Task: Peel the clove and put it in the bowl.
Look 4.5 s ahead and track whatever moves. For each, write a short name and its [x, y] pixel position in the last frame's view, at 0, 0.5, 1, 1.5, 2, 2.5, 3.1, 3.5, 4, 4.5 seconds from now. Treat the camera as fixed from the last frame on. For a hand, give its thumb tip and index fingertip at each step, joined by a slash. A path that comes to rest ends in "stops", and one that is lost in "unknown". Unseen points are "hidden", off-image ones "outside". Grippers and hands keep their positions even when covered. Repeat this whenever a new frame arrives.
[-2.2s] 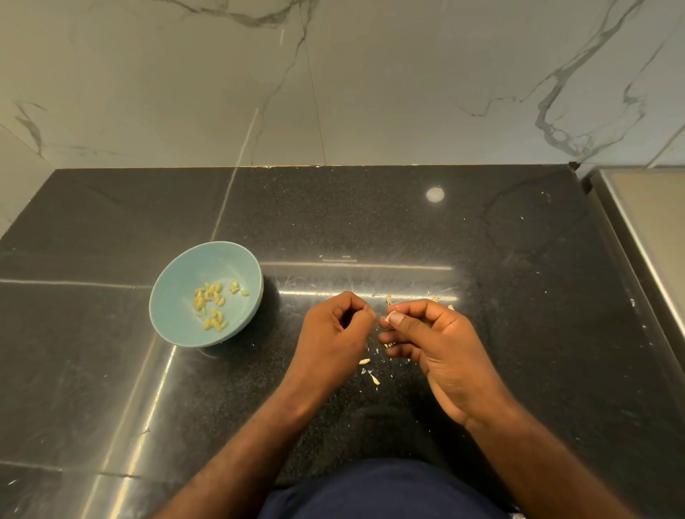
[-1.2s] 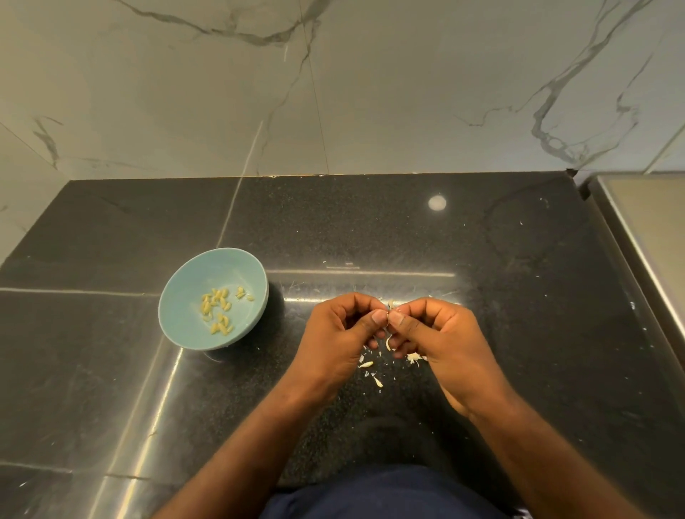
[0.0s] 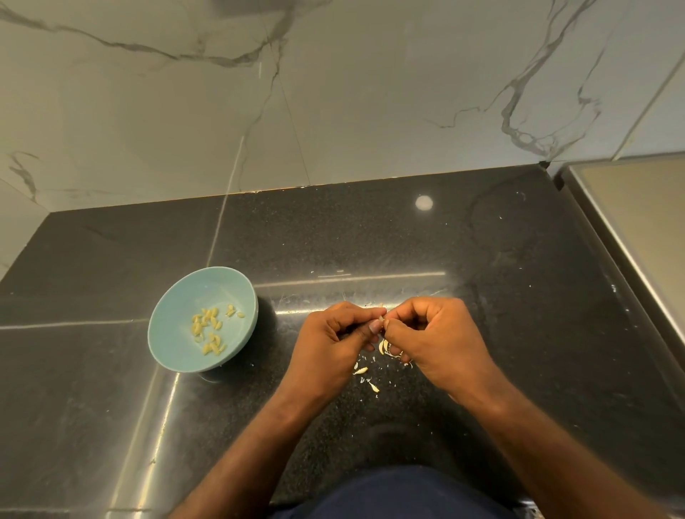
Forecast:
small garlic clove: [382, 319] [380, 316] [381, 313] [379, 316] [336, 314] [214, 311] hidden hidden hidden hidden
slender garlic clove: [361, 370] [361, 370] [361, 370] [361, 370] [361, 370] [361, 370] [361, 370] [359, 372] [369, 376] [389, 354]
left hand: [374, 325]/[385, 309] [377, 326]/[383, 305] [377, 318]/[385, 303] [372, 319]/[382, 308] [333, 318]/[335, 310] [208, 312]/[209, 306] [339, 363]/[344, 365] [357, 375]/[357, 366] [365, 379]/[366, 372] [385, 357]/[390, 358]
right hand: [381, 322]/[381, 329] [380, 317]/[382, 325] [380, 314]/[382, 321] [388, 315]/[382, 325] [387, 308]/[383, 292] [353, 330]/[347, 330] [382, 359]/[374, 350] [365, 366]/[362, 368] [373, 374]/[368, 377] [387, 355]/[388, 360]

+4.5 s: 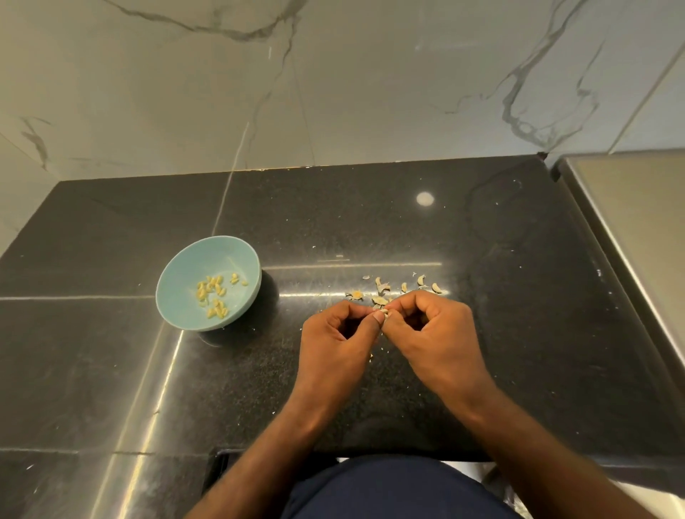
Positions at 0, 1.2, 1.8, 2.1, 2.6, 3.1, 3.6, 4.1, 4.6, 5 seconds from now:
slender garlic clove: [384, 311] [396, 273] [395, 286] [392, 275] [387, 280] [382, 287] [382, 288] [377, 286] [382, 285] [379, 293]
left hand: [380, 314]/[385, 315] [394, 276]/[394, 279] [388, 288]/[396, 290] [385, 273]/[391, 280] [381, 284]/[385, 282] [382, 292]/[385, 291] [380, 290]/[377, 294] [385, 284]/[374, 294] [382, 290]/[384, 289] [381, 295]/[381, 301]
right hand: [382, 313]/[383, 317] [394, 275]/[395, 278] [396, 286]/[400, 293] [411, 277]/[410, 282] [390, 294]/[388, 281] [385, 289]/[385, 292] [385, 283]/[389, 279] [381, 287]/[374, 285] [386, 284]/[382, 286] [383, 289]/[382, 293]

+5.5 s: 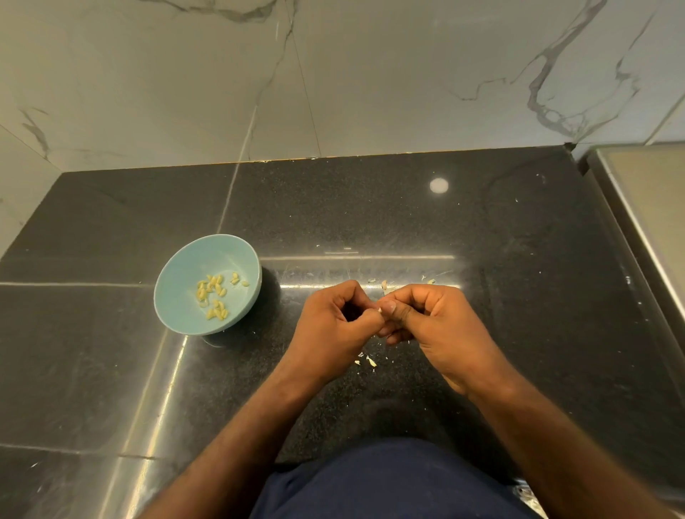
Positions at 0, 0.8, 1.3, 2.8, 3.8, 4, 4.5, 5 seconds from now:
slender garlic clove: [380, 310] [384, 301] [395, 296] [389, 292] [382, 302] [380, 301] [383, 293] [388, 292]
left hand: [381, 309]/[372, 322] [380, 305]/[381, 313] [379, 304]/[389, 309] [382, 298]/[385, 295] [376, 298]/[379, 318] [372, 289]/[376, 317] [379, 292]/[387, 308] [374, 292]/[380, 296]
right hand: [383, 306]/[376, 309] [390, 297]/[383, 294] [400, 291]/[393, 293] [392, 301]/[389, 282] [383, 308]/[389, 328] [384, 300]/[385, 313] [388, 300]/[384, 289] [395, 300]/[388, 291]

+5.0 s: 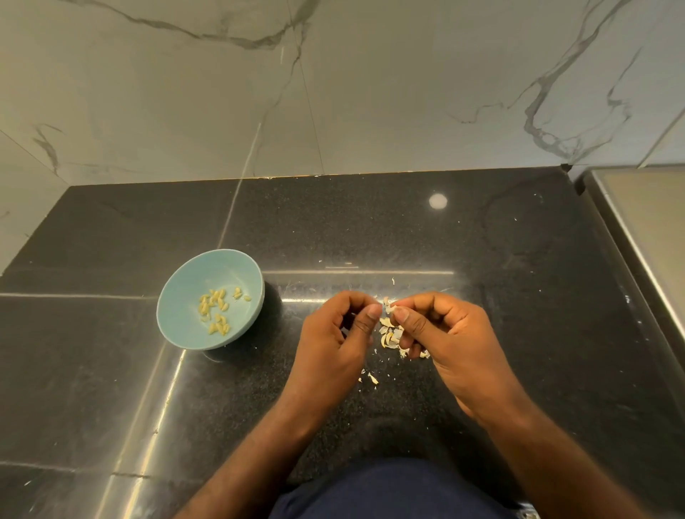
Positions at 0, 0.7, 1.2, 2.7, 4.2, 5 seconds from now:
slender garlic clove: [392, 309] [389, 314] [387, 316] [315, 330] hidden hidden
left hand: [378, 309]/[384, 313] [390, 314]/[390, 322] [384, 317]/[384, 326] [313, 332]/[322, 336] [303, 333]/[300, 342] [335, 336]/[334, 342]
right hand: [399, 317]/[391, 309] [395, 322]/[383, 311] [393, 323]/[380, 315] [318, 334]/[295, 321] [301, 270]/[296, 275] [379, 342]/[387, 335]

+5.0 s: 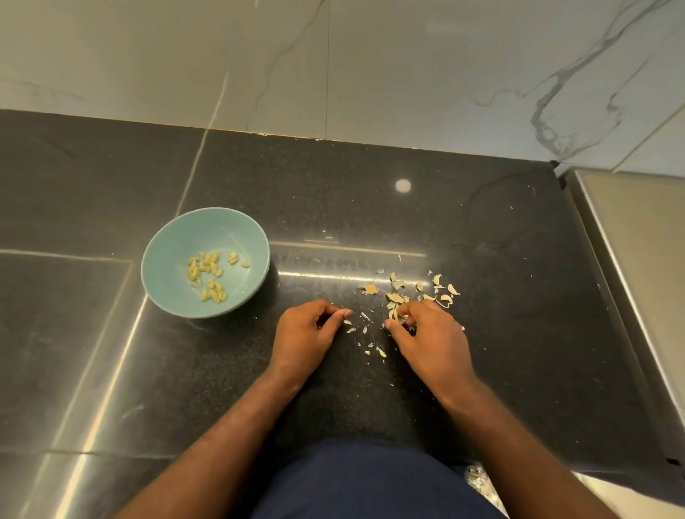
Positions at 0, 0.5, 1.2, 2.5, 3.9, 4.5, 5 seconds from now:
pale garlic clove: hidden [396, 310] [393, 308] [357, 293] [354, 292] [351, 298] [347, 294]
left hand: [346, 310]/[343, 316] [331, 301]/[335, 301] [387, 310]/[391, 303] [351, 295]/[355, 296] [349, 294]/[358, 296] [354, 302]/[354, 307] [342, 296]/[344, 301]
right hand: [389, 317]/[395, 310] [400, 306]/[402, 313] [391, 313]/[386, 305] [351, 294]/[352, 296] [361, 293]/[354, 292] [357, 300]/[348, 297] [354, 298]/[348, 288]

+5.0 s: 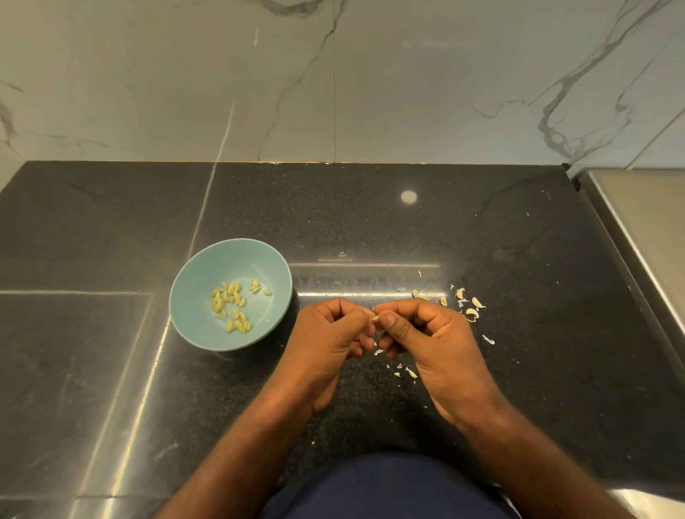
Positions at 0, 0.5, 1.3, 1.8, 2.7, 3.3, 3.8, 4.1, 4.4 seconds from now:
pale garlic clove: [376, 318] [386, 314] [376, 324] [380, 311] [393, 306] [385, 317] stops
left hand: [371, 319]/[374, 325] [374, 313]/[379, 314] [369, 328]/[371, 335] [373, 314]/[377, 321] [380, 320]/[375, 313] [383, 323]/[380, 334] [380, 306]/[383, 335] [382, 312]/[383, 331] [380, 304]/[376, 334]
right hand: [384, 321]/[376, 311] [392, 317]/[389, 305] [383, 327]/[376, 318] [389, 315]/[378, 318] [399, 303]/[391, 312] [387, 312]/[380, 338] [386, 313]/[391, 342] [391, 319]/[390, 326] [387, 314]/[392, 336]

